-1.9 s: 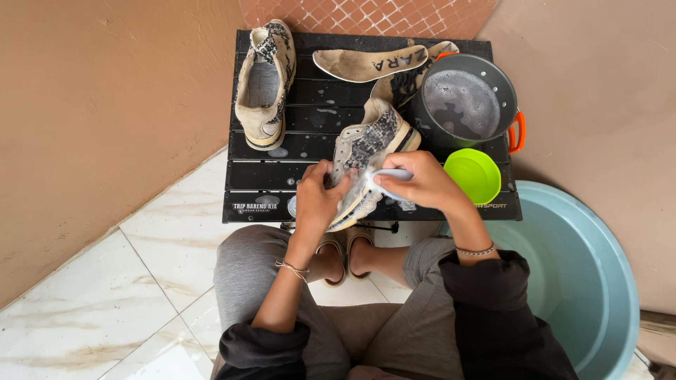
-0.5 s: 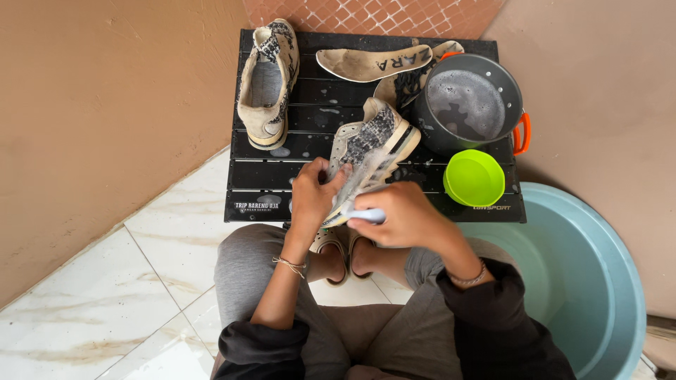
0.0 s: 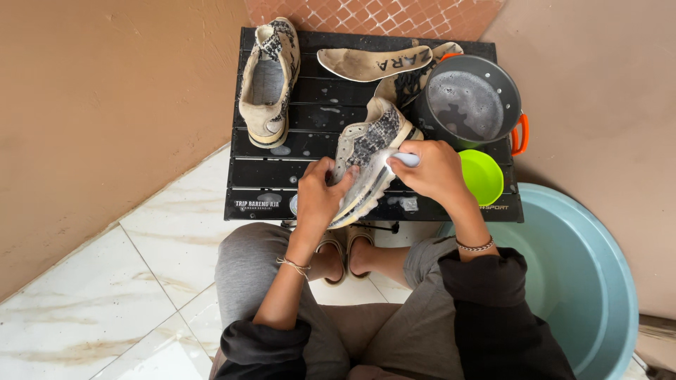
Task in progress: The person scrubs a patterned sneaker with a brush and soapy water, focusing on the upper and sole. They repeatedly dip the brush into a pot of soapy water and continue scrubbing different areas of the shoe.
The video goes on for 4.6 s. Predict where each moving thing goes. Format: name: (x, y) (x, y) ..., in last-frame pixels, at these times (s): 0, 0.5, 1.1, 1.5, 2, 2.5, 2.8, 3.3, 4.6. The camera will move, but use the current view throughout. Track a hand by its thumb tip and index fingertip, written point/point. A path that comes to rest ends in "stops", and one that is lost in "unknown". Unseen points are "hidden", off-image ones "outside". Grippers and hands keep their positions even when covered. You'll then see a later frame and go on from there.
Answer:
patterned beige sneaker: (368, 164) (368, 161) (368, 158) (360, 160) (362, 161) (359, 162) (357, 163) stops
pale blue scrub brush: (402, 160) (397, 178) (391, 169) (388, 158) (393, 148) (406, 147) (410, 132) (380, 157) (397, 157)
left hand: (355, 171)/(336, 175) (355, 170)/(336, 173) (354, 168)/(335, 173) (347, 167)/(331, 174) (347, 166)/(332, 174) (342, 165)/(328, 174) (336, 164)/(323, 172) (338, 166)/(323, 174) (356, 177)/(325, 172)
right hand: (391, 161)/(409, 171) (388, 177)/(395, 186) (376, 172)/(386, 174) (373, 158)/(382, 158) (382, 152)/(389, 153) (406, 151)/(407, 142) (403, 142)/(394, 129) (376, 161)/(366, 159) (380, 155)/(383, 148)

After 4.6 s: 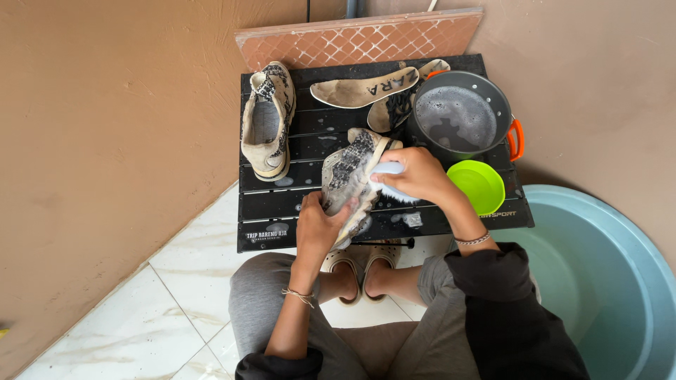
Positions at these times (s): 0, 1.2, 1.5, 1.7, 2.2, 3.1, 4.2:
pale blue scrub brush: (391, 177) (390, 177) (378, 203) (370, 189) (359, 223) (379, 190) (370, 210)
left hand: (354, 201)/(326, 198) (348, 199)/(326, 197) (348, 199)/(328, 199) (346, 196)/(325, 198) (340, 192)/(325, 198) stops
right hand: (375, 177)/(377, 171) (377, 176)/(381, 170) (367, 200)/(358, 195) (361, 192)/(362, 191) (351, 229)/(343, 222) (376, 201)/(369, 190) (368, 218)/(359, 208)

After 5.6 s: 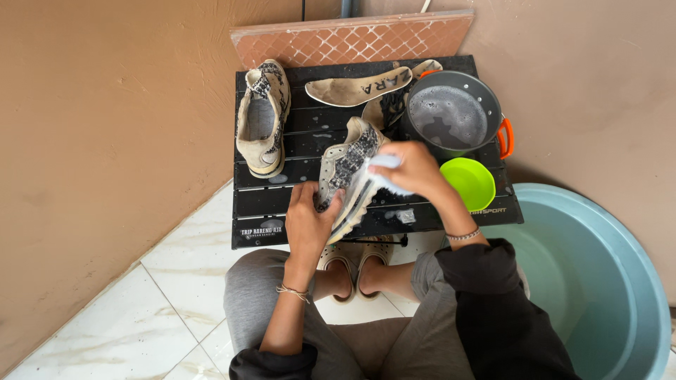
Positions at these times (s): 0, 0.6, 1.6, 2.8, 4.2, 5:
pale blue scrub brush: (388, 171) (395, 164) (384, 183) (397, 158) (376, 165) (400, 159)
left hand: (341, 194)/(321, 193) (340, 193)/(320, 193) (338, 191)/(317, 192) (330, 196)/(309, 189) (341, 217)/(306, 159) (332, 220)/(317, 160)
right hand: (370, 170)/(373, 166) (378, 159)/(385, 157) (369, 183)/(377, 179) (384, 151)/(391, 151) (362, 166)/(375, 164) (389, 146)/(396, 145)

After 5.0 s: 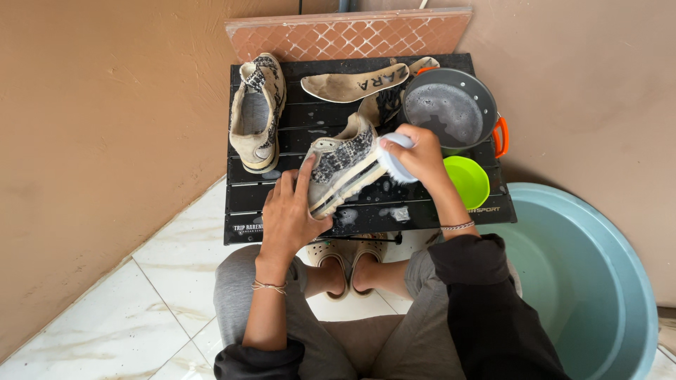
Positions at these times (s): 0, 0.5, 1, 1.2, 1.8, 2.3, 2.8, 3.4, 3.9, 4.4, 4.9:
patterned beige sneaker: (338, 172) (339, 172) (337, 174) (336, 173) (329, 170) (327, 171) (322, 172) (347, 172) (347, 163) stops
pale blue scrub brush: (396, 156) (401, 155) (403, 163) (400, 166) (377, 164) (368, 179) (406, 146) (425, 126) (371, 182) (372, 188) (371, 188)
left hand: (326, 217)/(312, 156) (324, 218)/(313, 158) (320, 221)/(310, 160) (320, 221)/(310, 160) (327, 216)/(301, 159) (328, 213)/(301, 163) (326, 207)/(293, 170) (333, 175)/(314, 175) (342, 175)/(315, 171) (334, 174)/(321, 176) (350, 189)/(334, 190)
right hand: (385, 143)/(392, 142) (389, 145)/(396, 143) (393, 147)/(401, 151) (386, 152)/(394, 156) (363, 165)/(370, 162) (358, 174)/(365, 173) (399, 133)/(406, 133) (415, 128)/(420, 128) (367, 192)/(366, 192) (367, 197)/(369, 200) (365, 197)/(372, 202)

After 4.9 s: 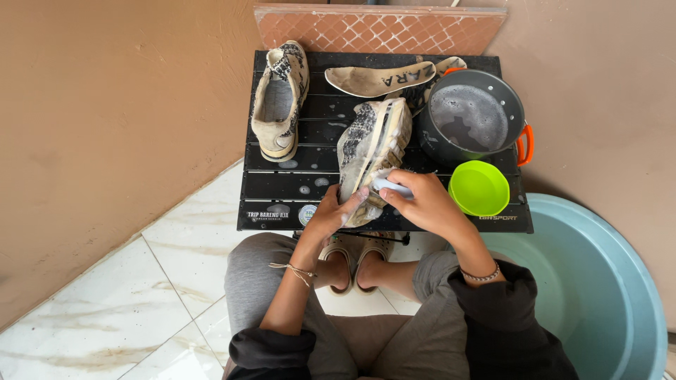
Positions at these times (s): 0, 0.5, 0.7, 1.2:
pale blue scrub brush: (391, 185) (386, 194) (401, 200) (377, 202)
left hand: (369, 184)/(350, 184) (359, 182)/(340, 182) (359, 180)/(340, 181) (352, 181)/(336, 184)
right hand: (384, 193)/(390, 198) (375, 209)/(380, 216) (387, 212)/(393, 217) (366, 218)/(369, 223)

